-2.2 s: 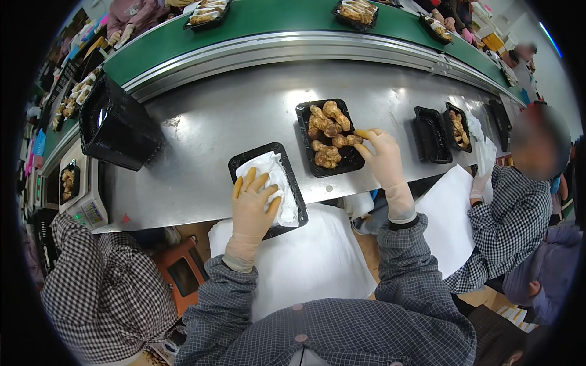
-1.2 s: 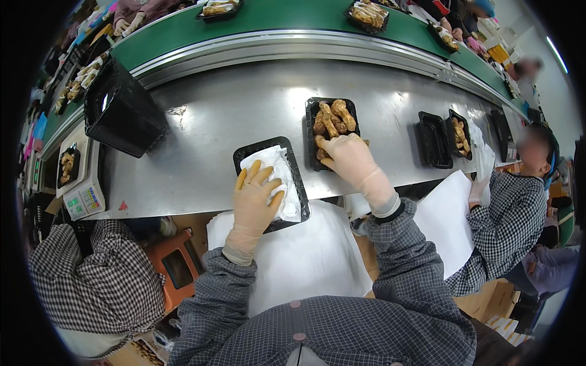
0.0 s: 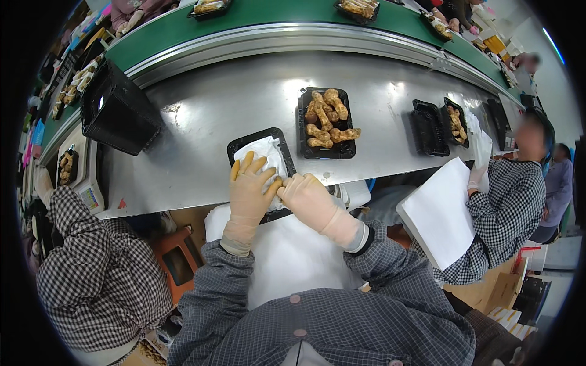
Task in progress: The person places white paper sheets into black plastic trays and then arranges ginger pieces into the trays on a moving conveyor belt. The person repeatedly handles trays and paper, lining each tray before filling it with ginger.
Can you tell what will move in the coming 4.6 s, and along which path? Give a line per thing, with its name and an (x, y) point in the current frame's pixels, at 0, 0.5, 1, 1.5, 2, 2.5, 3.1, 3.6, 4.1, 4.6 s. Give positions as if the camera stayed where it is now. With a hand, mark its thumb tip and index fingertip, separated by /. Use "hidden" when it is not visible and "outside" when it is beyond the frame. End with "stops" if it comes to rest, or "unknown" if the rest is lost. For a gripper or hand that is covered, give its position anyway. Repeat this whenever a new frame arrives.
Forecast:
ginger piece: (318, 133) (318, 133) (318, 133) (318, 133) (318, 133) (325, 123) (280, 152) stops
ginger piece: (345, 135) (347, 132) (337, 139) (337, 139) (340, 135) (343, 130) (343, 130) (338, 130) (332, 133) (332, 133)
ginger piece: (321, 110) (321, 110) (320, 106) (347, 101) (332, 106) (332, 106) (332, 106) (332, 106) (338, 97) (324, 138)
left hand: (277, 182)/(273, 172) (278, 184)/(274, 173) (279, 183)/(274, 172) (280, 182)/(274, 172) (283, 182)/(276, 171) (286, 179)/(279, 168) (282, 181)/(276, 167) (285, 182)/(281, 160) stops
right hand: (286, 197)/(291, 193) (356, 137)/(356, 124) (316, 109)/(320, 99) (357, 100)/(353, 89) (332, 130)/(338, 117) (334, 134)/(339, 128) (283, 165)/(282, 150) (337, 142)/(334, 131) (346, 103)/(344, 93) (327, 145)/(329, 132)

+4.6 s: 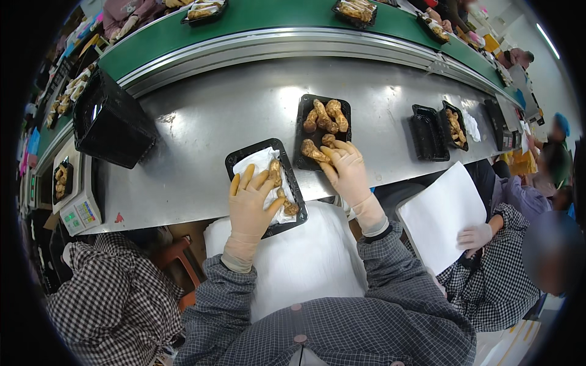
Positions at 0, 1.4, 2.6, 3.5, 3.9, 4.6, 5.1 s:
ginger piece: (331, 127) (338, 126) (287, 205) (278, 203) (277, 200) (278, 200) (271, 208)
left hand: (279, 199)/(273, 178) (279, 200)/(273, 181) (267, 194)/(269, 174) (263, 198)/(271, 181) (256, 189)/(267, 180) (244, 192)/(263, 176) (279, 192)/(274, 176)
right hand: (322, 163)/(324, 150) (344, 130)/(343, 117) (289, 218)/(293, 204) (283, 219)/(283, 210) (283, 217)/(283, 208) (284, 218)/(280, 206) (289, 211)/(289, 203)

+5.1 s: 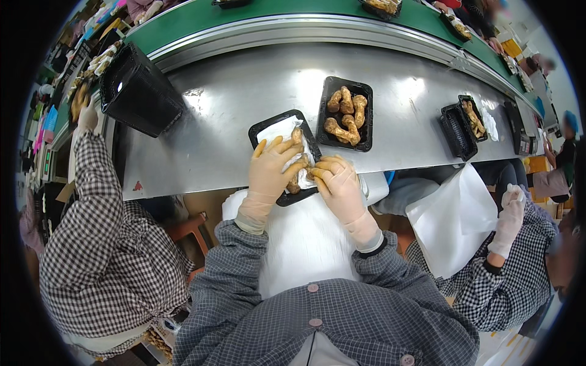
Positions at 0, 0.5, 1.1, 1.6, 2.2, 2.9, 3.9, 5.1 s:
black plastic tray with white lining: (287, 157) (286, 158) (282, 153) (279, 151) (301, 147) (305, 151) stops
long white paper strip: hidden hidden hidden hidden (375, 184) (364, 179) (380, 205) (289, 97)
ginger piece: (309, 170) hidden hidden hidden (328, 167) (328, 167) (328, 167) hidden
ginger piece: (292, 181) (294, 184) (302, 169) stops
left hand: (302, 164)/(298, 148) (299, 164)/(298, 147) (299, 189)/(278, 156) (282, 189)/(278, 161) (286, 188)/(289, 156) (278, 225)/(286, 196) (347, 283)/(354, 265) (287, 134)/(294, 117)
right hand: (310, 183)/(311, 173) (309, 180)/(313, 174) (281, 147)/(279, 124) (266, 148)/(267, 137) (374, 201)/(383, 196) (363, 194)/(359, 195) (383, 225)/(380, 218) (318, 119)/(321, 99)

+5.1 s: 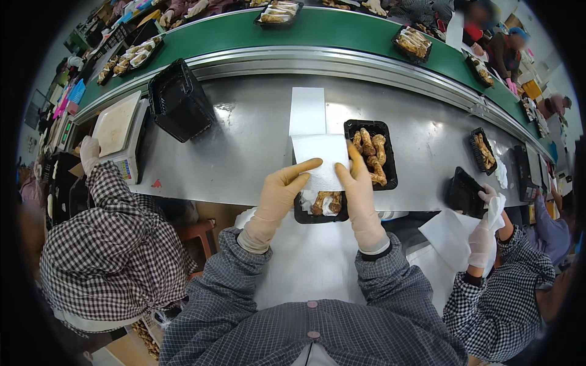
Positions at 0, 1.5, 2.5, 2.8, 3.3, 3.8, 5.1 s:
long white paper strip: (315, 142) (326, 160) (322, 156) (324, 160) (324, 165) (328, 163) (313, 163)
ginger piece: (367, 143) (367, 143) (367, 143) (367, 143) (373, 146) (324, 214) (310, 212)
left hand: (308, 177)/(316, 162) (304, 218)/(313, 208) (309, 229)/(318, 218) (311, 229)/(315, 218) (310, 230)/(314, 220) (312, 233)/(316, 224) (297, 229)/(300, 205)
right hand: (336, 167)/(342, 146) (343, 220)/(338, 212) (308, 188)/(314, 162) (331, 171)/(335, 155) (377, 135)/(380, 134) (332, 220)/(336, 210) (321, 215)/(321, 206)

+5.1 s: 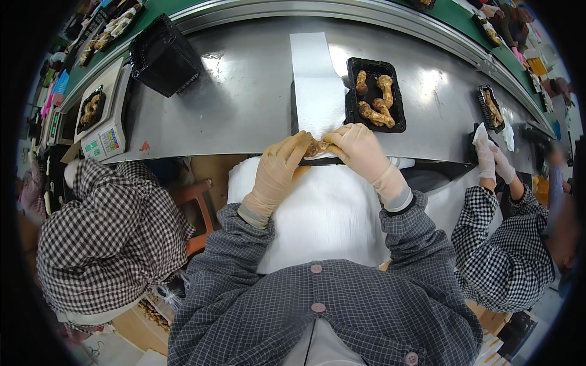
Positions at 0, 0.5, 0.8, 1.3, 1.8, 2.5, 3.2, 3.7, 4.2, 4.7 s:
long white paper strip: (318, 94) (317, 95) (319, 94) (321, 91) (325, 90) (322, 90) (322, 92) (326, 93) (329, 92) (333, 94)
ginger piece: (318, 146) (316, 148) (317, 147) (323, 146) (331, 145) (329, 149) (328, 149) (330, 148) (331, 149) (337, 153)
left hand: (303, 168)/(307, 138) (302, 167)/(296, 127) (305, 167)/(300, 127) (314, 156)/(315, 134) (324, 152)/(325, 134) (319, 151)/(318, 137) (321, 150)/(318, 136) (321, 151)/(325, 144) (320, 148)/(328, 133) (334, 157)/(335, 139)
right hand: (330, 148)/(328, 139) (328, 149)/(328, 141) (328, 151)/(329, 144) (333, 151)/(334, 141) (345, 152)/(343, 140) (346, 122)/(344, 119) (349, 116)/(346, 116) (358, 141)/(353, 141) (353, 140)/(350, 133) (351, 144)/(350, 134)

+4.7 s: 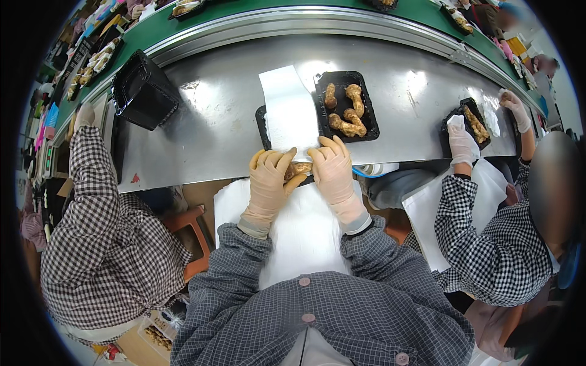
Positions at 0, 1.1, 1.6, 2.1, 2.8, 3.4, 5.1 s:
black plastic tray with white lining: (290, 145) (296, 135) (297, 137) (289, 136) (294, 138) (291, 143) (304, 157)
long white paper strip: (290, 113) (294, 104) (298, 100) (293, 99) (295, 109) (291, 111) (305, 111)
ginger piece: (350, 128) (310, 144) (301, 145) (294, 148) (297, 152) (298, 156) hidden
left hand: (299, 174)/(297, 156) (305, 163)/(300, 152) (304, 161)/(299, 152) (288, 159)/(284, 146) (295, 160)/(293, 151) (274, 151)/(283, 143) (288, 175)/(286, 167)
right hand: (313, 159)/(310, 149) (321, 150)/(312, 135) (303, 148)/(305, 140) (301, 138)/(307, 130) (314, 145)/(309, 142) (313, 142)/(311, 138) (294, 165)/(296, 156)

